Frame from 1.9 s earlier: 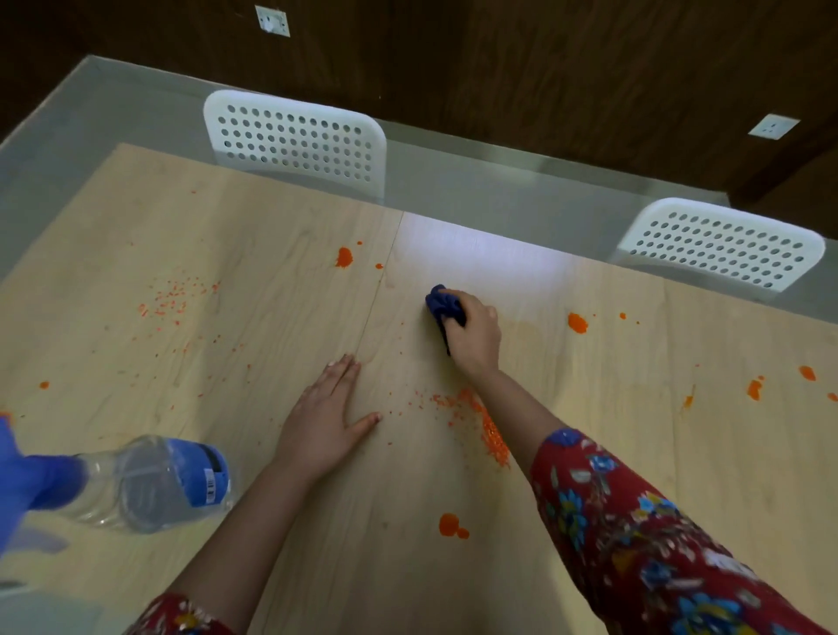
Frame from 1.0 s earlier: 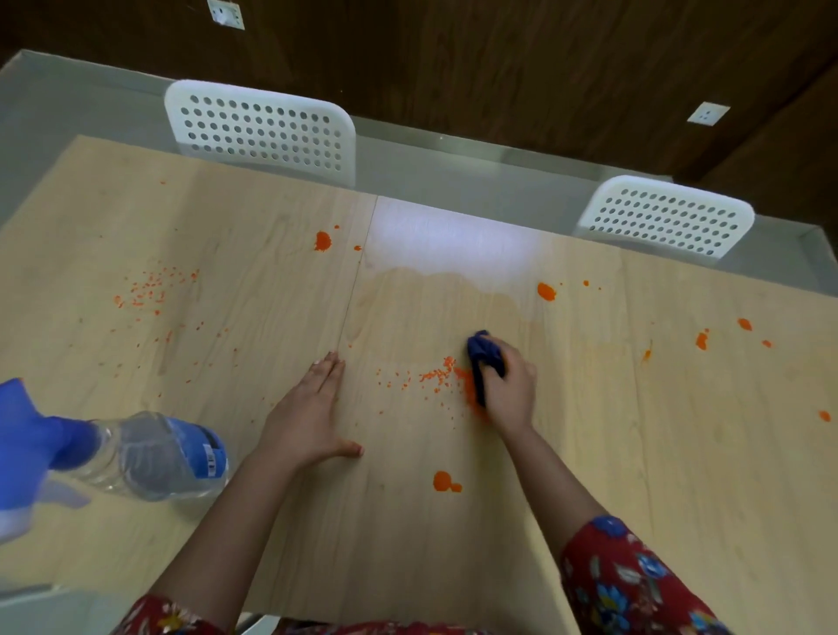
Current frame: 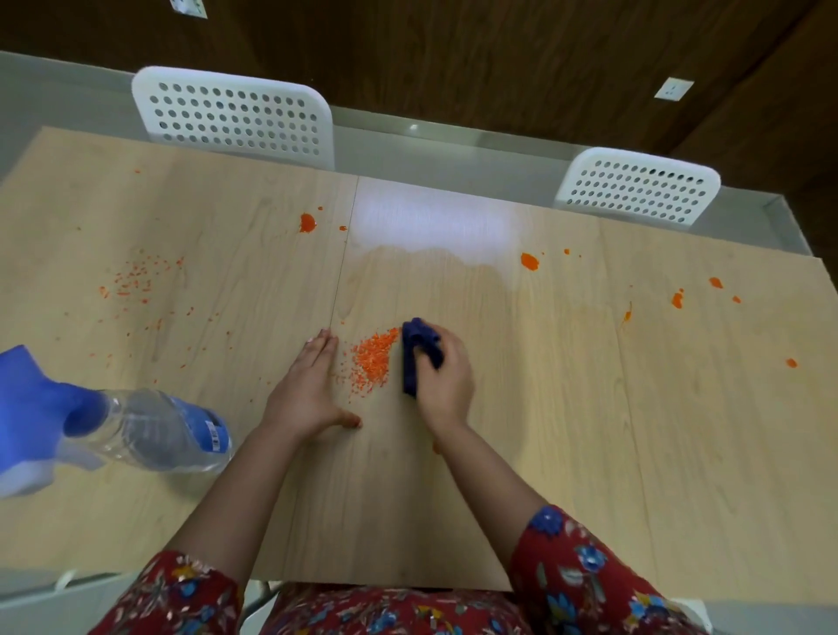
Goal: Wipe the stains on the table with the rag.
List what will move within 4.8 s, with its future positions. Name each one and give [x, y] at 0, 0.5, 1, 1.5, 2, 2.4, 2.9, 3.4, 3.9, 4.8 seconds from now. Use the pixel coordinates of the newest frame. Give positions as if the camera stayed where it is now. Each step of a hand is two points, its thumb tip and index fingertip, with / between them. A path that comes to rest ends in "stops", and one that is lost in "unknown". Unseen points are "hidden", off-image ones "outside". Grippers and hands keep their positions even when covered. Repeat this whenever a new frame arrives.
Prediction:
dark blue rag: [419, 351] [379, 389] [369, 324] [360, 299] [428, 371] [358, 369] [381, 345] [392, 320] [417, 338] [420, 324]
clear spray bottle with blue trigger head: [120, 424] [120, 424] [120, 424] [120, 424] [120, 424] [120, 424] [120, 432] [111, 432] [199, 356] [583, 249]
pile of orange grains: [372, 359] [367, 350] [355, 365] [316, 379] stops
left hand: [366, 421]/[328, 329] [340, 424]/[300, 350] [333, 426]/[276, 362] [325, 434]/[282, 371] [320, 472]/[295, 409] [266, 510]/[268, 494] [241, 461]/[164, 447] [223, 434]/[194, 428] [292, 383]/[252, 356] [535, 311]/[523, 283]
right hand: [421, 348]/[428, 325] [373, 380]/[389, 363] [370, 327]/[366, 305] [363, 301]/[353, 281] [422, 370]/[429, 346] [353, 369]/[364, 344] [378, 341]/[389, 324] [392, 334]/[396, 307] [423, 363]/[426, 334] [555, 390]/[550, 381]

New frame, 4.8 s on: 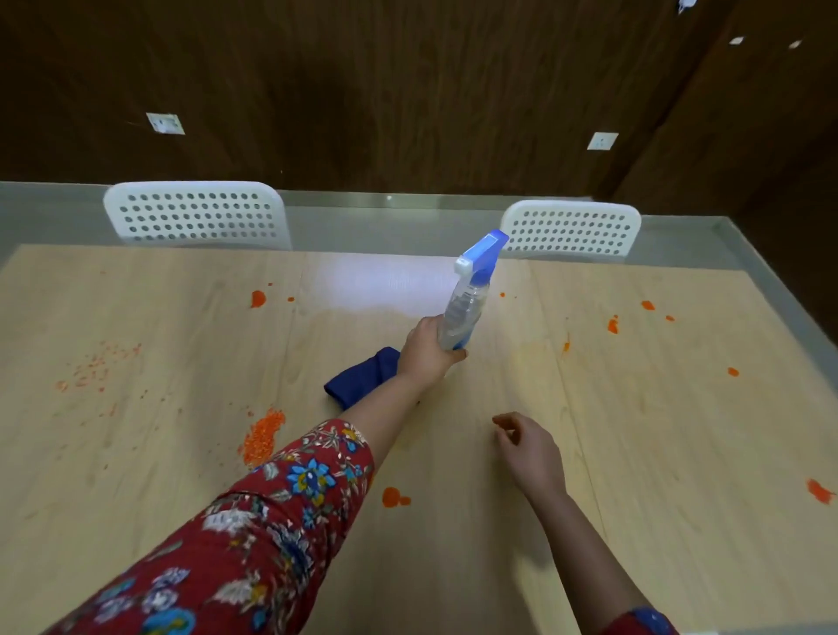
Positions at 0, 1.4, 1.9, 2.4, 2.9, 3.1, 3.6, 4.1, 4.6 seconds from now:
dark blue rag: [363, 378] [280, 408] [254, 389] [237, 385] [232, 495] [183, 445] [250, 445] [290, 371] [229, 343]
clear spray bottle with blue trigger head: [469, 293] [402, 327] stops
pile of orange grains: [262, 437] [250, 446] [245, 441] [249, 440] [246, 429] [243, 423] [236, 408] [212, 395] [212, 395]
left hand: [467, 353]/[455, 328] [82, 500]/[72, 477] [82, 498]/[71, 475] [76, 497]/[63, 475] [75, 496]/[60, 476] [71, 498]/[58, 476] [77, 499]/[59, 477] [71, 499]/[53, 478] [50, 472]/[26, 461]
right hand: [498, 426]/[495, 419] [279, 413]/[292, 382] [253, 392]/[257, 359] [254, 387]/[221, 361] [250, 478]/[219, 478] [204, 431]/[178, 426] [271, 429]/[235, 427] [291, 366]/[298, 340] [228, 345]/[234, 320]

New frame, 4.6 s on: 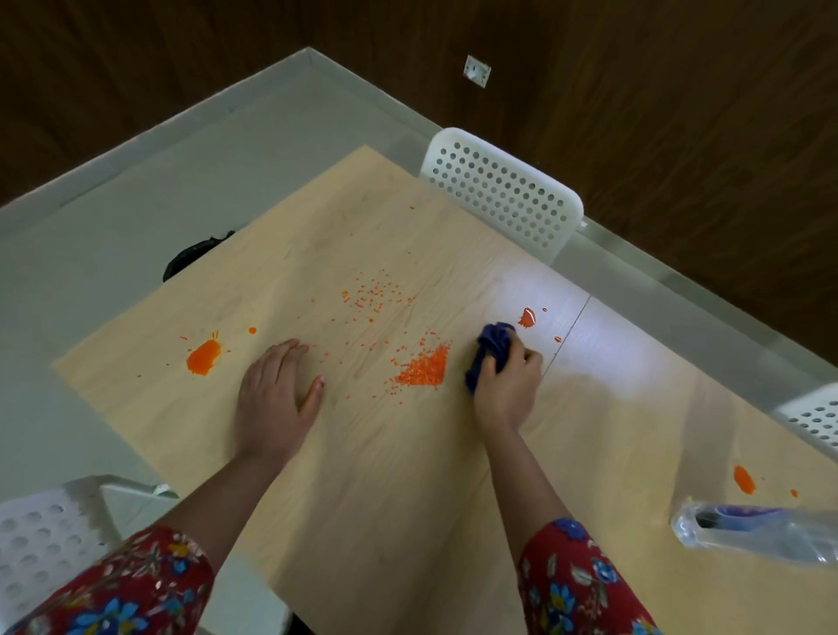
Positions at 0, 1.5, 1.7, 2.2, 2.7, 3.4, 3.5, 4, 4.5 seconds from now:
dark blue rag: [491, 352] [463, 339] [455, 361] [423, 363] [342, 362] [279, 335] [283, 313] [292, 298] [310, 273]
pile of orange grains: [424, 369] [424, 369] [420, 369] [398, 367] [388, 354] stops
left hand: [318, 378]/[301, 351] [306, 357]/[297, 328] [299, 414]/[294, 380] [246, 423]/[240, 395] [259, 422]/[255, 394] [255, 410]/[260, 399] [252, 406]/[261, 398] [250, 399]/[257, 399] [262, 370]/[267, 373]
right hand: [491, 355]/[506, 333] [468, 338]/[468, 317] [458, 358]/[462, 336] [426, 376]/[433, 345] [362, 374]/[340, 354] [299, 344]/[280, 318] [304, 323]/[287, 297] [310, 310]/[302, 283] [329, 283]/[322, 261]

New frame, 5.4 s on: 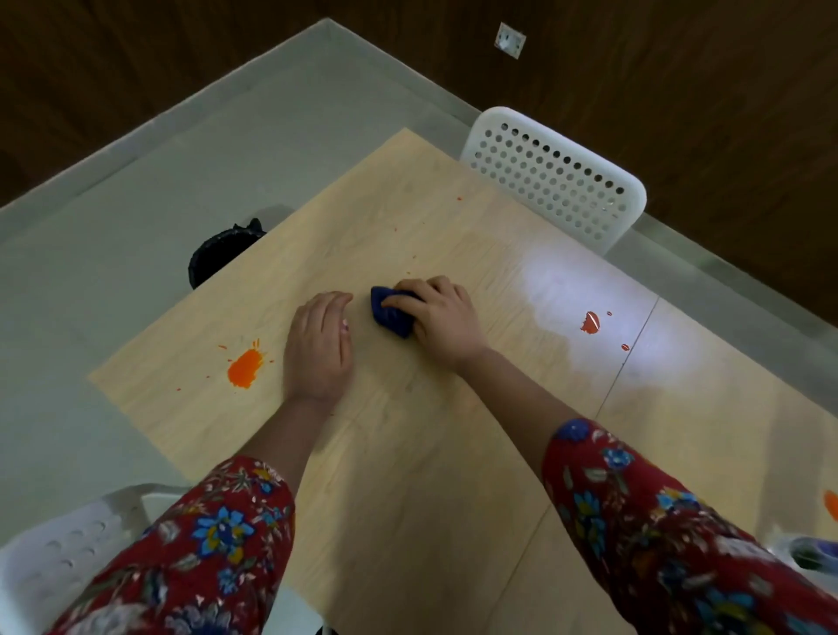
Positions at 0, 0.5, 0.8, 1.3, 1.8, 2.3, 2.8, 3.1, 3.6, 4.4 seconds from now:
dark blue rag: [393, 310] [490, 418] [418, 319] [470, 290] [462, 247] [469, 197] [428, 238] [395, 212] [465, 256] [335, 418]
pile of orange grains: [455, 372] [455, 372] [412, 287] [424, 291] stops
left hand: [338, 322]/[344, 299] [360, 328]/[356, 311] [358, 326]/[349, 301] [367, 326]/[351, 292] [366, 325]/[349, 290] [367, 325]/[350, 289] [367, 323]/[350, 288] [366, 324]/[350, 287] [365, 326]/[351, 294] [174, 377]/[193, 352]
right hand: [414, 315]/[390, 299] [508, 415]/[481, 404] [443, 323]/[416, 314] [475, 294]/[488, 273] [471, 256]/[468, 230] [474, 196]/[475, 184] [437, 235]/[418, 231] [401, 210]/[384, 203] [473, 256]/[463, 240] [336, 410]/[311, 391]

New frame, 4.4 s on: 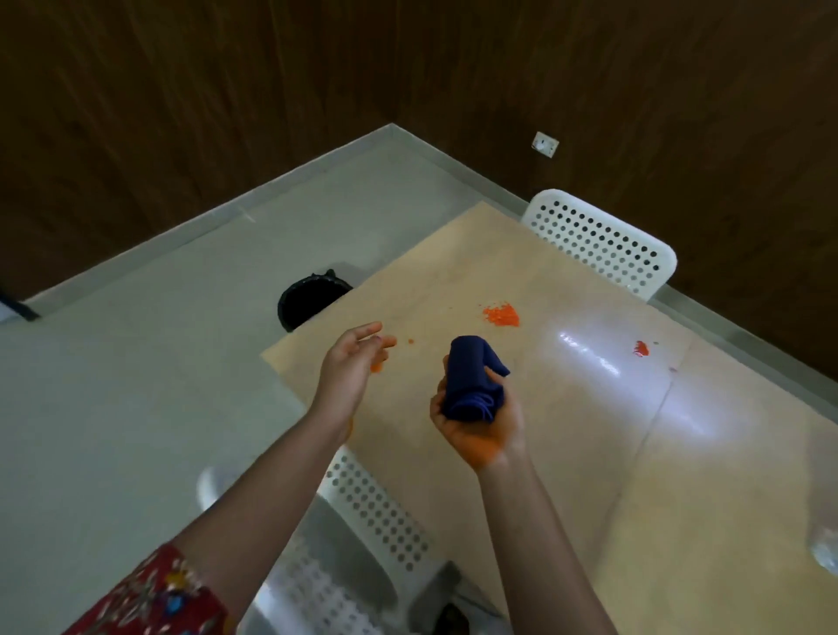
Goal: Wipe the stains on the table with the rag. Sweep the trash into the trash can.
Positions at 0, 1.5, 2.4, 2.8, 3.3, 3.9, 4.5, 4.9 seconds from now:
dark blue rag: [471, 380] [296, 290] [315, 259] [366, 250] [530, 343] [514, 308] [510, 304] [471, 278]
round trash can with black liner: [312, 301] [312, 301] [295, 251] [320, 248] [371, 263] stops
pile of orange grains: [501, 316] [501, 316] [501, 316] [501, 316] [501, 316] [470, 306] [462, 302] [432, 285]
left hand: [377, 335]/[384, 323] [243, 263]/[249, 268] [265, 246]/[258, 248] [289, 235]/[281, 236] [341, 256]/[331, 258] [345, 253]/[337, 256] [342, 255]/[330, 258] [346, 252]/[338, 255]
right hand: [474, 373]/[454, 360] [289, 280]/[296, 297] [310, 250]/[317, 262] [366, 249]/[381, 242] [521, 342]/[545, 351] [509, 310]/[523, 304] [504, 304]/[523, 305] [469, 284]/[481, 273]

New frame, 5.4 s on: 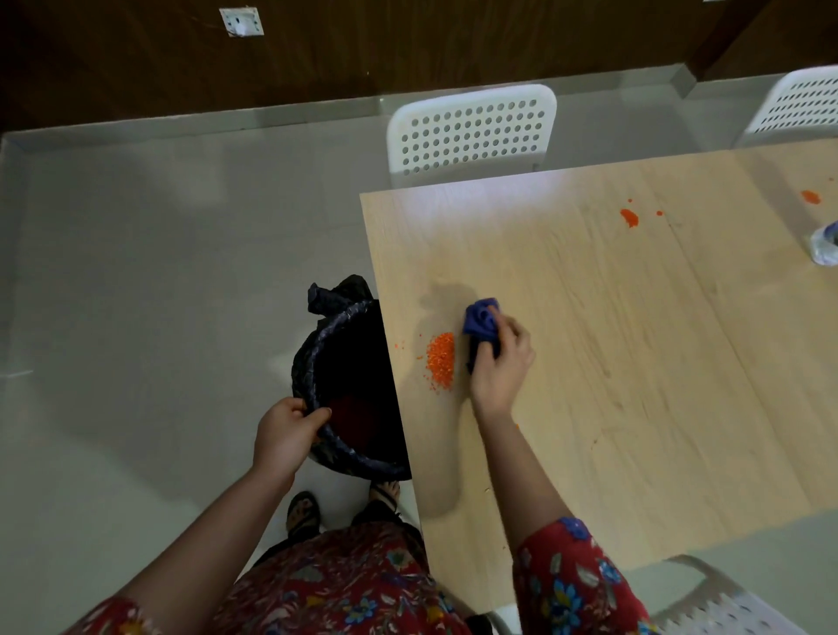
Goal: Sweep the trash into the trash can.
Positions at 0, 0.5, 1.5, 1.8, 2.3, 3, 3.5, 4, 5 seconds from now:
dark blue rag: [481, 329] [464, 327] [460, 353] [400, 382] [398, 377] [284, 435] [265, 440] [273, 441] outside
round trash can with black liner: [354, 389] [354, 391] [345, 400] [342, 407] [342, 414] [258, 431] [240, 440] stops
pile of orange grains: [441, 359] [428, 376] [405, 403] [365, 409] hidden hidden hidden hidden hidden
left hand: [327, 407]/[324, 418] [323, 408]/[319, 419] [305, 416]/[301, 427] [305, 422]/[297, 435] [288, 437]/[283, 451] [231, 479]/[233, 481] [207, 468]/[184, 473] [253, 451]/[252, 434] outside
right hand: [485, 344]/[488, 315] [477, 337]/[457, 312] [468, 367]/[463, 339] [409, 405]/[411, 371] [403, 395]/[403, 374] [289, 428]/[295, 424] [266, 436]/[269, 433] [272, 441]/[277, 439] outside

